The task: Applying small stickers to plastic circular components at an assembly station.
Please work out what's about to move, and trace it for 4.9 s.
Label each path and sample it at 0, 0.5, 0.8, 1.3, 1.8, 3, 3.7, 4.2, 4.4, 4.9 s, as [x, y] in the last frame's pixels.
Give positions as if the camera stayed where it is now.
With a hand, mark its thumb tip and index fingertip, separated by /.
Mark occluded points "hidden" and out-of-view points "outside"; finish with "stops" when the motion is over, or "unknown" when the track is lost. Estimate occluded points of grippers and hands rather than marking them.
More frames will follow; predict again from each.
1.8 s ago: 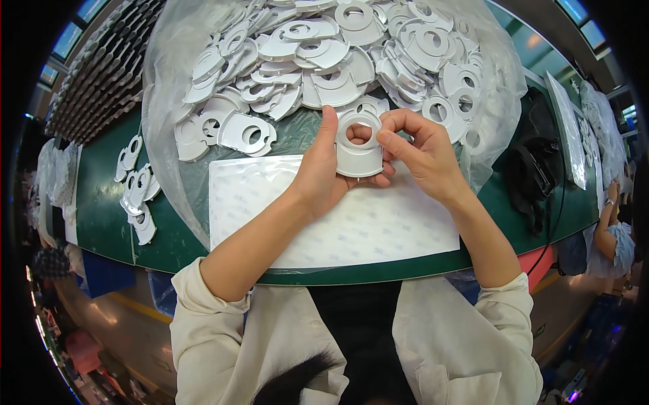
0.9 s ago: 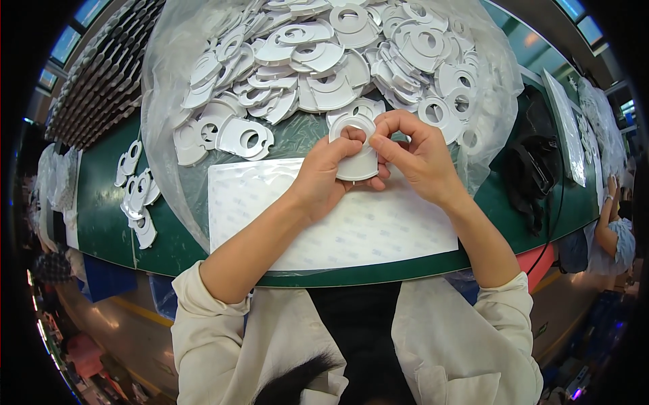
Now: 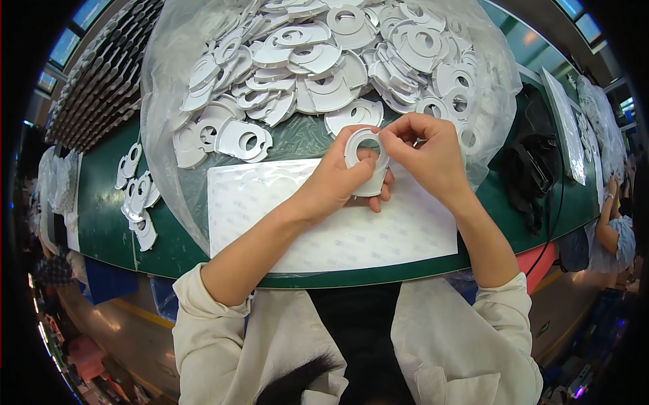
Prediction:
white plastic plate with round hole: [366, 165] [371, 173] [364, 169] [288, 111] [145, 177] [139, 170] stops
white plastic plate with round hole: [240, 140] [240, 140] [240, 140] [240, 140] [240, 140] [351, 132] [361, 147] stops
thin ring sticker: hidden hidden hidden hidden hidden hidden [377, 132] [363, 133] stops
left hand: [380, 157]/[377, 133] [340, 113]/[383, 134] [329, 109]/[380, 132] [264, 87]/[285, 66] [161, 167]/[144, 132] [318, 109]/[360, 117] [325, 112]/[377, 129] [324, 114]/[379, 140] [323, 114]/[379, 140] [358, 130]/[380, 142]
right hand: [384, 136]/[385, 137] [375, 150]/[406, 151] [382, 163]/[402, 147] [385, 149]/[386, 142] [366, 232]/[358, 205] [370, 226]/[365, 205] [399, 142]/[422, 129] [384, 138]/[407, 126] [384, 137]/[407, 127] [382, 142]/[404, 135]

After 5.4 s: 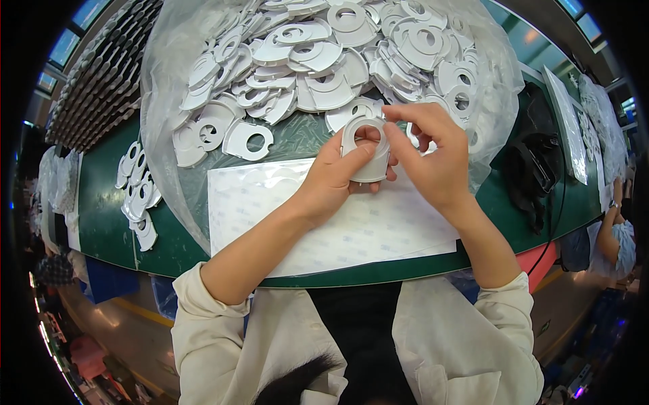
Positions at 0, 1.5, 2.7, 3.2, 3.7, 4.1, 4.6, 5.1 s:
white plastic plate with round hole: [365, 151] [137, 182] [143, 196] stops
white plastic plate with round hole: [247, 140] [247, 140] [370, 155] [354, 149] [356, 146] [356, 147] [359, 152] [359, 152]
left hand: [371, 141]/[380, 136] [132, 165]/[108, 148] [341, 114]/[372, 138] [317, 115]/[359, 136] [320, 113]/[361, 132] [320, 113]/[373, 129] [322, 115]/[374, 140] [321, 116]/[377, 140]
right hand: [396, 130]/[393, 117] [366, 247]/[366, 232] [374, 245]/[375, 234] [383, 251]/[381, 239] [374, 242]/[375, 227] [399, 300]/[405, 287] [383, 140]/[383, 141] [379, 140]/[379, 140]

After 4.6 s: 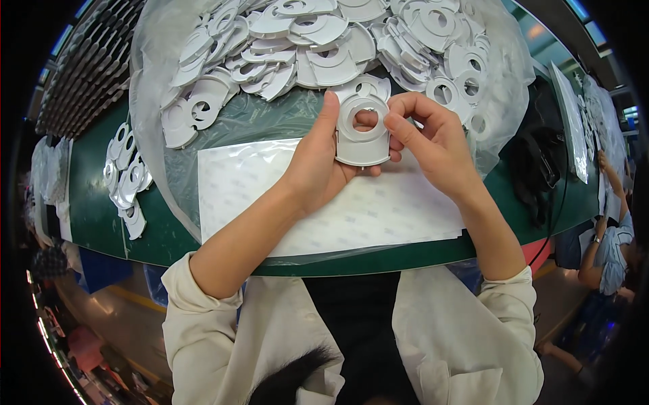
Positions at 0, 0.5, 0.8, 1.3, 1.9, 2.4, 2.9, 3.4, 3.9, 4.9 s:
white plastic plate with round hole: [363, 133] [362, 133] [363, 133] [362, 133] [369, 127] [380, 129] [365, 138] [363, 144] [361, 140] [132, 132]
left hand: [324, 91]/[380, 121] [323, 93]/[382, 121] [322, 93]/[382, 121] [323, 94]/[378, 121] [329, 89]/[384, 113] [339, 90]/[388, 123] [333, 97]/[389, 121] [340, 100]/[393, 125] [336, 97]/[387, 123] [138, 126]/[102, 113]
right hand: [390, 121]/[390, 122] [386, 120]/[386, 120] [386, 121]/[385, 120] [383, 124]/[386, 121] [399, 114]/[394, 99] [404, 112]/[396, 102] [395, 113]/[390, 108] [375, 114]/[397, 122] [383, 138]/[402, 120] [377, 166]/[400, 155]

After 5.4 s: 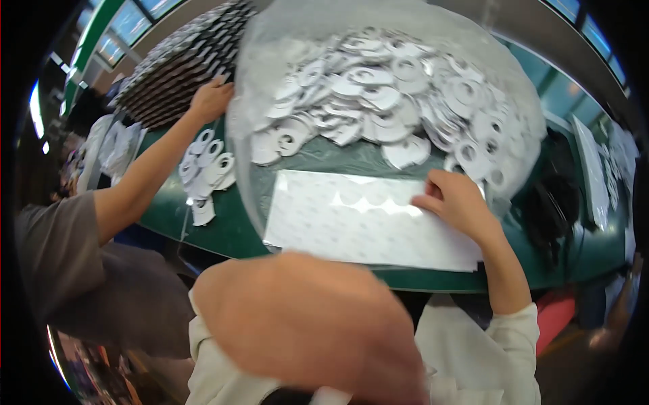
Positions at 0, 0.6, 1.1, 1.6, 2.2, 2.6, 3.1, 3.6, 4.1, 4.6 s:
left hand: [345, 398]/[376, 357] outside outside [152, 300]/[146, 291] [224, 119]/[224, 111] [226, 118]/[223, 108] [224, 118]/[222, 110] [215, 121]/[219, 115] [211, 110]/[212, 110] [207, 101]/[209, 100]
right hand: [417, 201]/[435, 196] [430, 238]/[430, 221] [419, 250]/[420, 239] [401, 201]/[403, 196] [414, 205]/[418, 201] stops

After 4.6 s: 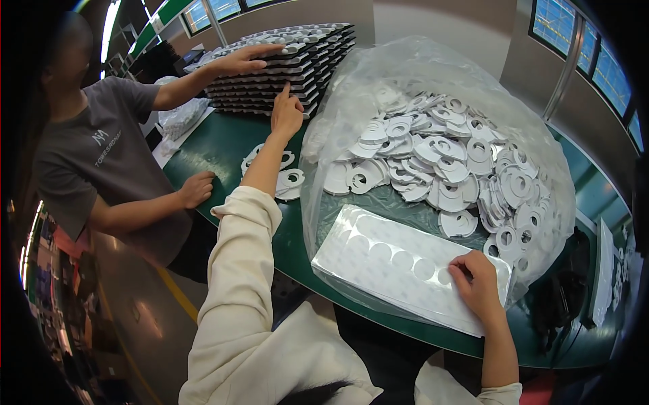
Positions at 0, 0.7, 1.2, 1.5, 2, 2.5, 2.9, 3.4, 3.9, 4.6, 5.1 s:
left hand: [294, 110]/[297, 110] [290, 93]/[294, 95] [302, 76]/[307, 67] [449, 275]/[458, 274] unknown

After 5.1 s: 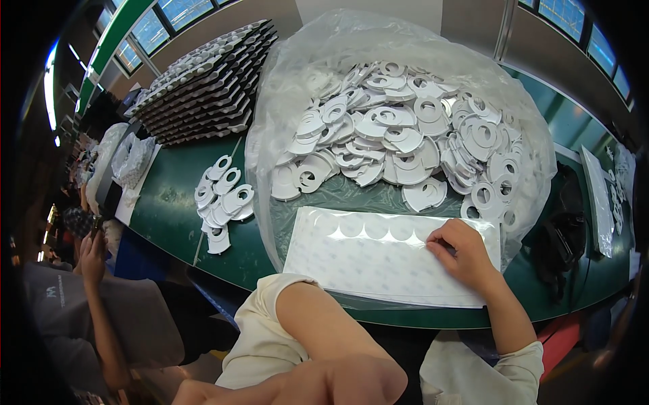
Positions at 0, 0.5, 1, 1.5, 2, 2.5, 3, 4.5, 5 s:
white plastic plate with round hole: [394, 116] [394, 116] [394, 112] [412, 167] [401, 193] [405, 191] [416, 209] [405, 190] [407, 188]
glossy white sticker sheet: [391, 257] [391, 257] [391, 257] [410, 260] [395, 262] [404, 251] stops
left hand: [239, 224]/[233, 205] [313, 67]/[335, 49] [385, 119]/[381, 113] [392, 127]/[402, 153] [377, 173]/[407, 179] [380, 170]/[412, 176] [392, 176]/[432, 192] [382, 156]/[404, 161] [387, 157]/[407, 162]
right hand: [433, 247]/[436, 242] [432, 247]/[435, 243] [431, 244]/[434, 240] [446, 237]/[447, 225] [429, 238]/[434, 221] [430, 237]/[436, 232] [445, 201]/[446, 202] [402, 148]/[398, 154] [412, 145]/[404, 151]

